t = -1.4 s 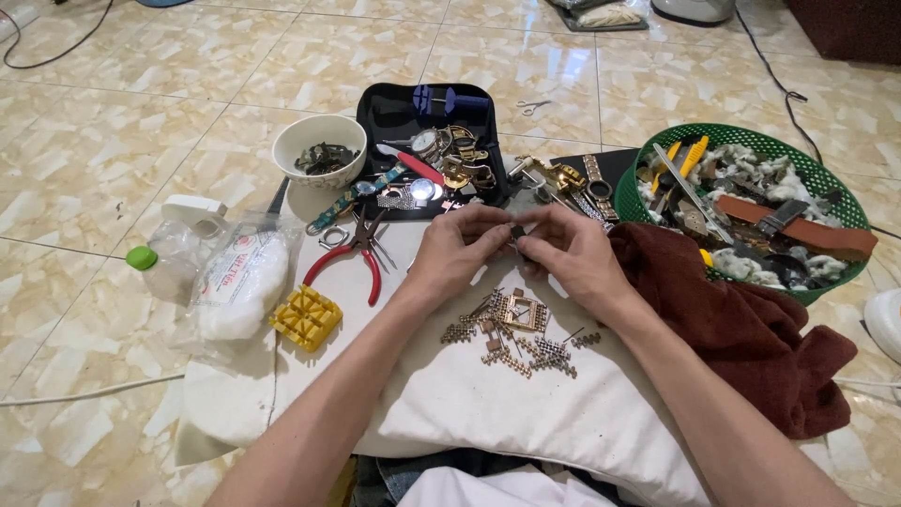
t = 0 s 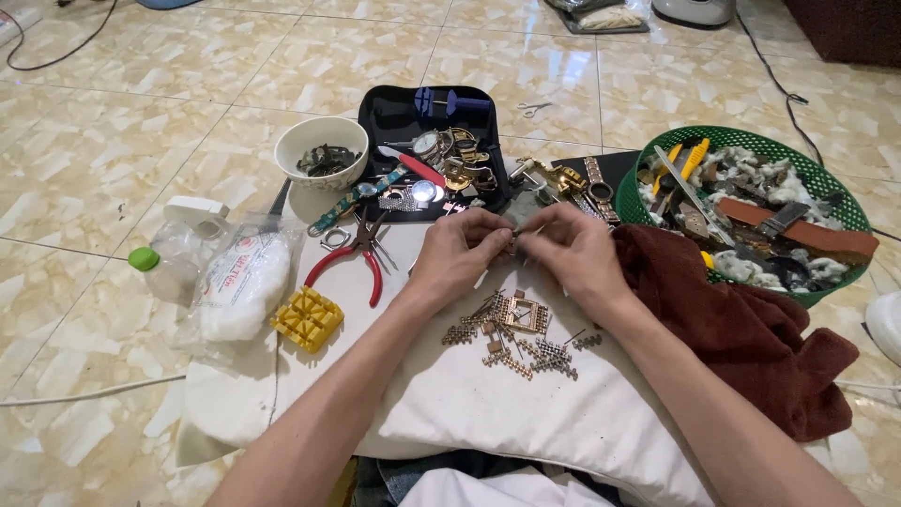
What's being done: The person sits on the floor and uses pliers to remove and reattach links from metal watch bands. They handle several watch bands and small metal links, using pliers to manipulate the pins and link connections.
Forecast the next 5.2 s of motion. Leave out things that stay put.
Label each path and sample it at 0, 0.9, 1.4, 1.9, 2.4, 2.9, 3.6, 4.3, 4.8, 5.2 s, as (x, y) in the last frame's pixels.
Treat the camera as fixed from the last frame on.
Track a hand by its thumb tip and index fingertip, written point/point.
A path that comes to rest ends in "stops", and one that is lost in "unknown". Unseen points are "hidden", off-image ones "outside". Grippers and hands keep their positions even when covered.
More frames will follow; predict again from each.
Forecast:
right hand: (522, 243)/(521, 227) (540, 231)/(544, 221) (536, 233)/(539, 221) (526, 240)/(529, 227) (520, 241)/(522, 227) (518, 245)/(518, 234) (522, 236)/(524, 223) stops

